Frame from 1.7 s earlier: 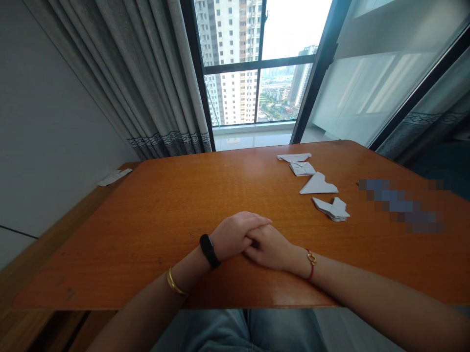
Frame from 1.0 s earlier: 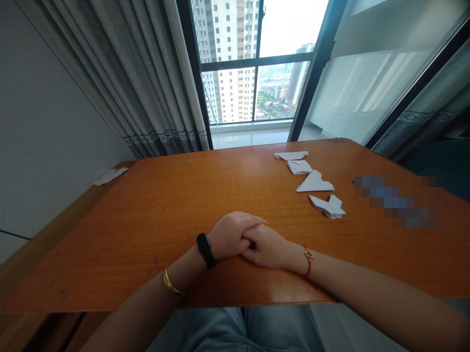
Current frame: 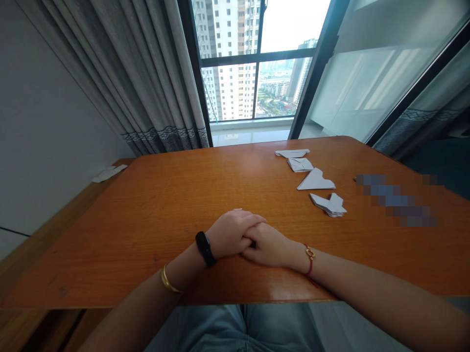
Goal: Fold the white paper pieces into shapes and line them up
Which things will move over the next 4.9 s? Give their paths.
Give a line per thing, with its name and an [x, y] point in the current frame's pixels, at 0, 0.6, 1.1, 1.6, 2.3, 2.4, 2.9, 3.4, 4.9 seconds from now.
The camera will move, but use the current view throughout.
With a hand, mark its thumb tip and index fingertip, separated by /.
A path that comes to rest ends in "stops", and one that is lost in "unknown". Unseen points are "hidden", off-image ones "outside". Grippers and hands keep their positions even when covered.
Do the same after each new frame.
white folded paper boat: [293, 154] [293, 154] [293, 154] [293, 154] [293, 154] [293, 154] [293, 154] [278, 157] [256, 185]
white folded paper heart: [316, 181] [316, 181] [316, 181] [316, 181] [253, 219] [252, 217] [250, 216] [252, 215] [247, 210]
white folded paper square: [300, 164] [300, 164] [300, 164] [274, 170] [244, 184] [244, 184] [244, 184] [244, 184] hidden
white folded paper bird stack: [330, 204] [330, 204] [330, 204] [330, 204] [330, 204] [330, 204] [330, 204] [330, 204] [263, 198]
left hand: [247, 237]/[265, 225] [247, 236]/[265, 227] [250, 215]/[246, 183] [256, 225]/[256, 193] [250, 223]/[252, 197] [248, 220]/[246, 193] [241, 214]/[245, 190] [251, 218]/[248, 192] [251, 208]/[236, 174]
right hand: [245, 246]/[238, 248] [245, 246]/[242, 249] [273, 183]/[267, 177] [281, 165]/[282, 162] unknown

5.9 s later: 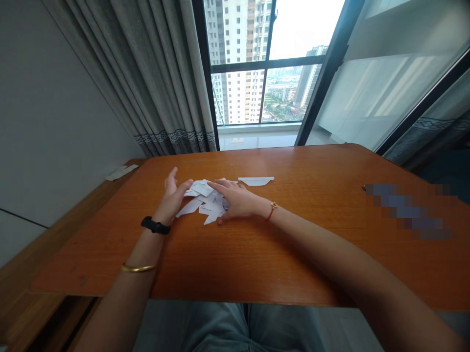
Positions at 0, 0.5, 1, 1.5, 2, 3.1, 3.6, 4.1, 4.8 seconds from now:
white folded paper boat: [256, 181] [244, 178] hidden hidden hidden hidden hidden hidden hidden
pile of white folded papers: [206, 198] [215, 195] [209, 195] [194, 189] [179, 182] stops
left hand: [192, 181]/[178, 169] [224, 213]/[200, 176] [231, 198]/[229, 184] unknown
right hand: [220, 212]/[209, 179] [248, 182]/[250, 177] [242, 180]/[242, 174] [271, 210]/[268, 202] [258, 216]/[255, 210] [258, 229]/[258, 231] stops

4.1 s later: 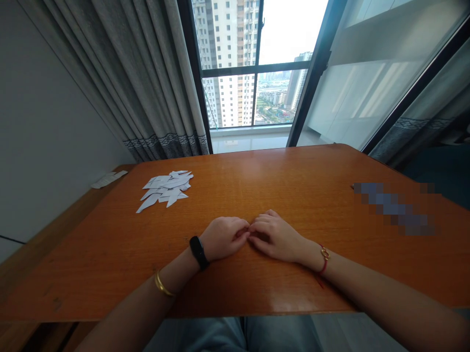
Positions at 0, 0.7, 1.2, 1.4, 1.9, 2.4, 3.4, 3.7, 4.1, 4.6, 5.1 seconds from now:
left hand: [246, 235]/[248, 235] [247, 235]/[248, 235] [247, 235]/[248, 235] [247, 235]/[248, 235] [247, 235]/[248, 236] [247, 235]/[247, 236] [247, 235]/[240, 236] [248, 236]/[241, 236] [246, 238]/[241, 236] [234, 216]/[232, 208] [200, 185]/[194, 178]

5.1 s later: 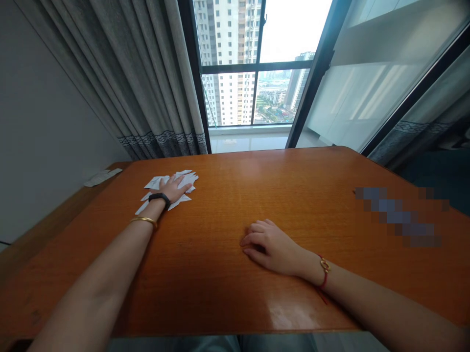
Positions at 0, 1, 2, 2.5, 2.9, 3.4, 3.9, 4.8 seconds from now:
white folded paper boat: hidden hidden [197, 199] [183, 190] [188, 192] [235, 217] [237, 230] [195, 196]
pile of white folded papers: [170, 190] [241, 205] [246, 202] [247, 204] [257, 211] stops
white folded paper boat: hidden hidden [221, 213] [220, 219] [227, 198] [238, 212] [234, 209] [197, 195]
left hand: [197, 187]/[191, 179] [237, 218]/[233, 201] [202, 198]/[203, 192] [187, 191]/[193, 181] [194, 196]/[198, 183] [252, 230]/[251, 226] [212, 196]/[247, 212] [206, 193]/[207, 190]
right hand: [247, 250]/[244, 250] [268, 205]/[258, 196] [235, 213]/[229, 203] [227, 218]/[216, 216] [234, 192]/[236, 191] [238, 206]/[237, 204] [253, 212]/[250, 219] [251, 204]/[249, 203]

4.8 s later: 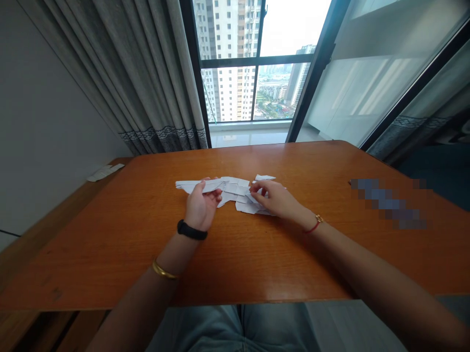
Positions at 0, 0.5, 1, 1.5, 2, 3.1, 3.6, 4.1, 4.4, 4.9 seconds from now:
white folded paper boat: [198, 186] [194, 187] [206, 191] [227, 204] [243, 226] [276, 168] [285, 162] [295, 156] stops
white folded paper boat: [200, 185] [195, 186] [207, 190] [227, 203] [243, 225] [276, 167] [285, 162] [295, 156] stops
white folded paper boat: [231, 198] [222, 200] [254, 170] [228, 201] [243, 224] [276, 167] [286, 162] [295, 156] stops
left hand: [209, 183]/[210, 180] [200, 183]/[201, 181] [221, 187]/[218, 184] [250, 210]/[240, 198] [237, 230]/[235, 206] [231, 208]/[224, 183] [244, 231]/[246, 210] [248, 229]/[249, 219] [246, 212]/[243, 207] [236, 203]/[232, 203]
right hand: [251, 193]/[249, 193] [225, 200]/[224, 203] [264, 179]/[269, 179] [248, 204]/[248, 187] [257, 222]/[256, 222] [282, 167]/[285, 172] unknown

